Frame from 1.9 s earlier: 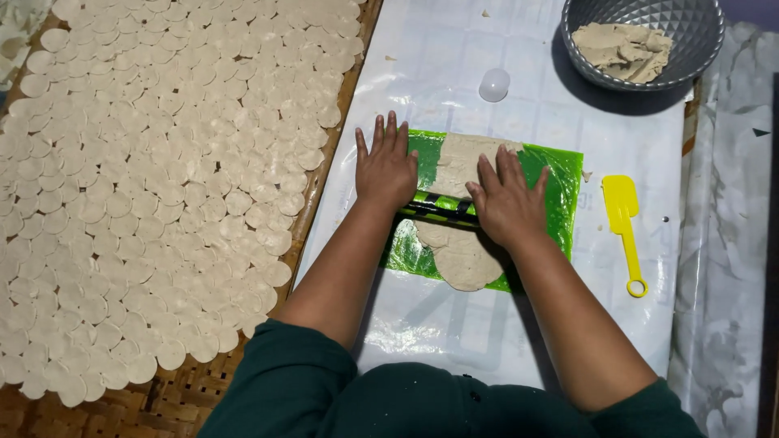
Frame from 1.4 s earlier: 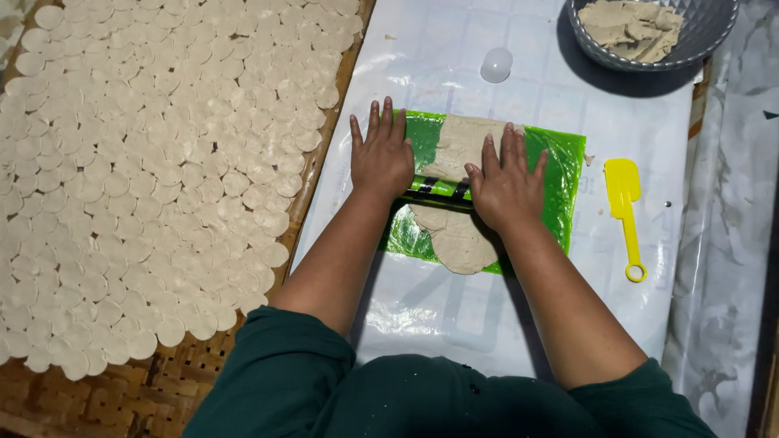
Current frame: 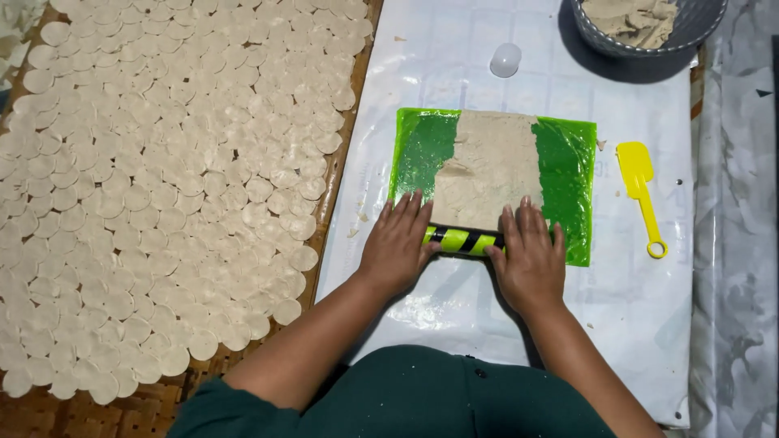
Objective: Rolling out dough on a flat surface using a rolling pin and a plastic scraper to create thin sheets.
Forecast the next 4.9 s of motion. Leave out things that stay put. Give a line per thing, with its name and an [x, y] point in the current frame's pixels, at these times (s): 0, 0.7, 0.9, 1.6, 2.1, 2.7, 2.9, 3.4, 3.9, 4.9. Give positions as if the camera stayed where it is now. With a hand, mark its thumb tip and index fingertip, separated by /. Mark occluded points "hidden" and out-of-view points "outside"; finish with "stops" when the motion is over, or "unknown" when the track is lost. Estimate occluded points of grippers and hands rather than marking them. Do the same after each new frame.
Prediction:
green and black striped rolling pin: [463, 241] [464, 189] [464, 157] [462, 162] [465, 171] [470, 125] [468, 131] [463, 160] [469, 125] [470, 114]
left hand: [440, 243]/[428, 202] [434, 182]/[421, 147] [437, 127]/[426, 100] [429, 134]/[419, 100] [425, 172]/[414, 136] [436, 83]/[425, 57] [435, 94]/[424, 65] [430, 162]/[418, 126] [434, 91]/[424, 62] [431, 74]/[422, 37]
right hand: [488, 248]/[507, 208] [479, 200]/[510, 162] [485, 141]/[504, 112] [484, 147]/[500, 116] [477, 199]/[499, 160] [491, 88]/[506, 57] [488, 99]/[504, 67] [474, 179]/[506, 135] [488, 98]/[509, 64] [490, 71]/[512, 33]

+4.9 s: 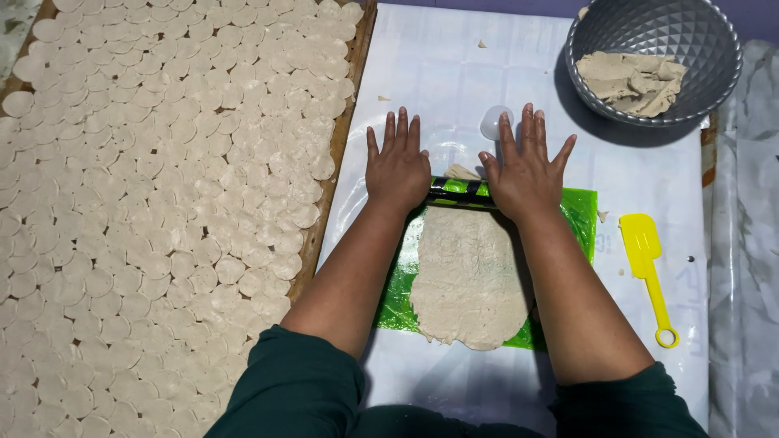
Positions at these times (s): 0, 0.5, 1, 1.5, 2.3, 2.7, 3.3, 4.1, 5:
green and black striped rolling pin: [463, 192] [461, 199] [467, 194] [453, 172] [454, 213] [465, 181] [466, 173] [477, 181] [452, 252]
left hand: [423, 153]/[413, 116] [421, 166]/[410, 131] [420, 153]/[410, 118] [397, 125]/[394, 87] [414, 202]/[398, 172] [419, 143]/[407, 117] [410, 132]/[394, 100] [441, 131]/[424, 103] [419, 174]/[391, 141]
right hand: [482, 153]/[504, 115] [479, 171]/[501, 132] [472, 211]/[495, 168] [485, 199]/[485, 164] [480, 215]/[506, 178] [490, 150]/[509, 134] [512, 204]/[520, 169] [509, 136]/[524, 117] [493, 273]/[508, 242]

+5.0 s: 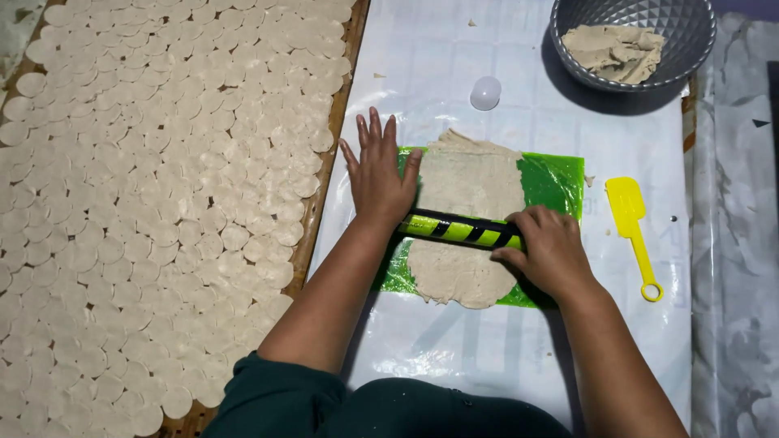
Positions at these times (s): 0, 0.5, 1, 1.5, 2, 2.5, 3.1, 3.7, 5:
green and black striped rolling pin: [455, 230] [468, 253] [471, 299] [474, 293] [481, 268] [481, 314] [682, 200] [672, 209] [672, 209]
yellow plastic scraper: [633, 231] [633, 231] [633, 231] [633, 231] [633, 231] [633, 231] [633, 231] [642, 227] [583, 333]
left hand: [420, 150]/[390, 117] [426, 221]/[419, 185] [427, 298]/[421, 257] [402, 295]/[421, 263] [460, 215]/[443, 177] [451, 307]/[446, 270] [460, 352]/[466, 313] [456, 350]/[470, 329] [456, 340]/[460, 326]
right hand: [497, 250]/[513, 219] [503, 233]/[516, 205] [501, 314]/[529, 273] [533, 322]/[532, 284] [519, 232]/[531, 202] [500, 334]/[514, 286] [669, 270]/[714, 259] [638, 240]/[646, 222] [576, 332]/[583, 322]

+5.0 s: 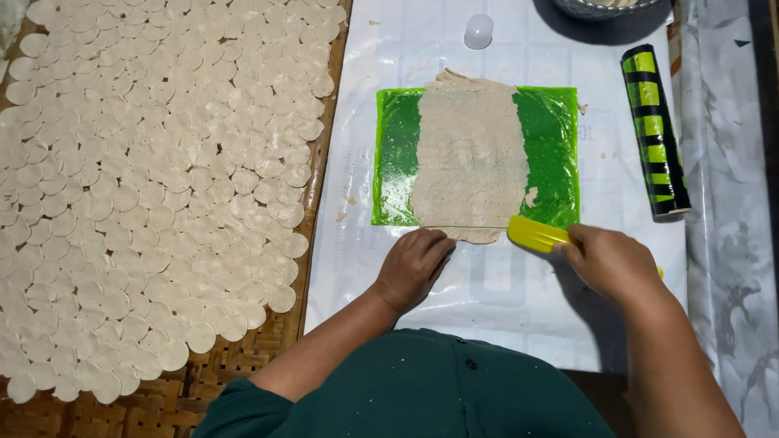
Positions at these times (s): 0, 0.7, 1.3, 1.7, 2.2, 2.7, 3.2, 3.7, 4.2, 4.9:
green and black striped rolling pin: [655, 131] [655, 131] [655, 131] [655, 131] [655, 131] [655, 131] [636, 117] [641, 117] [627, 142] [559, 130]
yellow plastic scraper: [566, 243] [482, 263] [513, 162] [479, 68] [495, 64] [579, 78] [577, 113] stops
crumpled dough scrap: [472, 235] [435, 233] [430, 186] [427, 181] [419, 177] [419, 177] [419, 177] hidden hidden hidden
thin dough strip: [460, 78] [460, 78] [460, 78] [460, 78] [460, 78] [464, 68] [408, 88] hidden hidden hidden
left hand: [448, 256]/[451, 241] [438, 250]/[443, 231] [432, 188]/[428, 173] [435, 193]/[420, 153] [416, 140]/[407, 109] [443, 66]/[447, 53] [398, 89]/[402, 81] [439, 185]/[430, 170] [431, 177]/[427, 148] [418, 168]/[415, 142]
right hand: [559, 246]/[567, 239] [470, 266]/[487, 263] [508, 175]/[514, 169] [467, 89]/[469, 80] [496, 79]/[494, 80] [571, 108]/[586, 92] [625, 140]/[664, 119] [623, 161]/[660, 141] [608, 184]/[645, 160] [550, 171]/[580, 139]

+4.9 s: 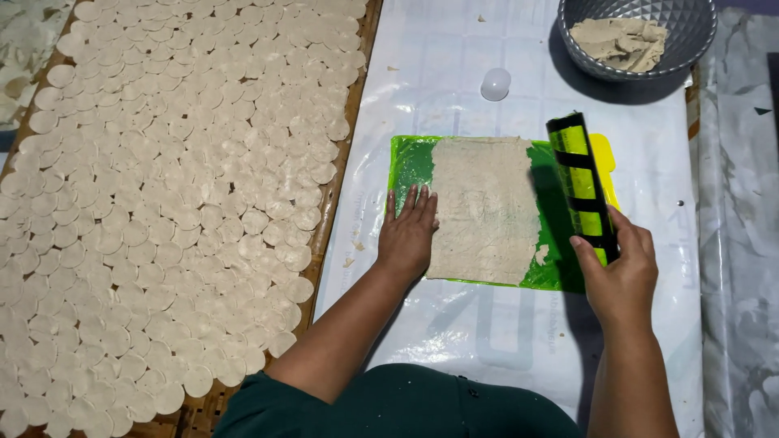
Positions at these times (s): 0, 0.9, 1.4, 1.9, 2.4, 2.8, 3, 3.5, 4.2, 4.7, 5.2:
green and black striped rolling pin: [585, 201] [465, 228] [470, 185] [468, 217] [462, 235] [460, 240] [460, 260] [464, 235] [464, 157] [453, 186] [452, 153]
left hand: [435, 222]/[433, 195] [409, 201]/[396, 175] [414, 123]/[396, 97] [410, 193]/[398, 161] [405, 221]/[394, 201] [410, 206]/[400, 176] [413, 244]/[404, 210] [383, 236]/[399, 209] [419, 111]/[405, 77] [408, 169]/[390, 133] [409, 116]/[397, 85]
right hand: [575, 243]/[608, 212] [457, 220]/[469, 188] [472, 122]/[492, 101] [463, 195]/[477, 164] [465, 231]/[481, 195] [474, 216]/[479, 190] [470, 253]/[481, 219] [479, 256]/[477, 223] [473, 114]/[484, 89] [460, 188]/[475, 150] [472, 136]/[487, 105]

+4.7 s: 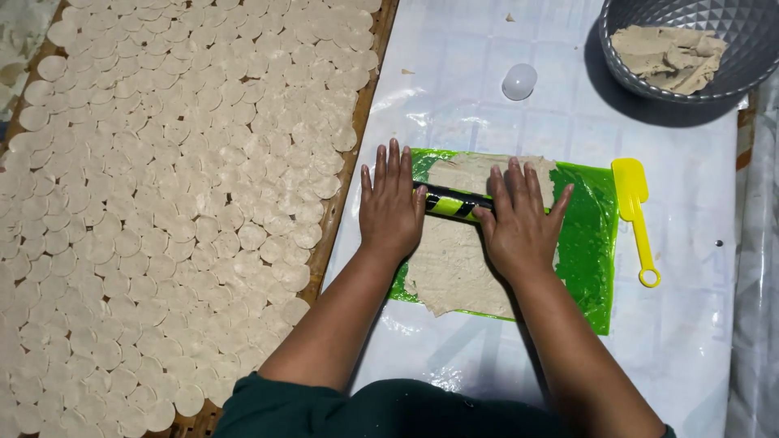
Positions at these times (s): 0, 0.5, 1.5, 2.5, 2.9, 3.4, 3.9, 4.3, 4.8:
green and black striped rolling pin: [469, 207] [469, 168] [466, 247] [494, 344] [493, 323] [480, 376] [707, 292] [719, 305] [719, 305]
yellow plastic scraper: [634, 214] [634, 214] [634, 214] [634, 214] [634, 214] [634, 214] [634, 214] [632, 211] [539, 263]
left hand: [421, 186]/[403, 147] [425, 127]/[412, 92] [433, 159]/[403, 119] [440, 315]/[436, 271] [449, 271]/[433, 232] [407, 336]/[431, 297] [437, 365]/[446, 335] [436, 366]/[443, 350] [438, 363]/[446, 348]
right hand: [477, 209]/[495, 168] [492, 152]/[510, 118] [489, 253]/[502, 229] [492, 345]/[519, 301] [495, 303]/[526, 260] [507, 370]/[514, 335] [662, 315]/[719, 304] [644, 247]/[655, 228] [538, 292]/[544, 280]

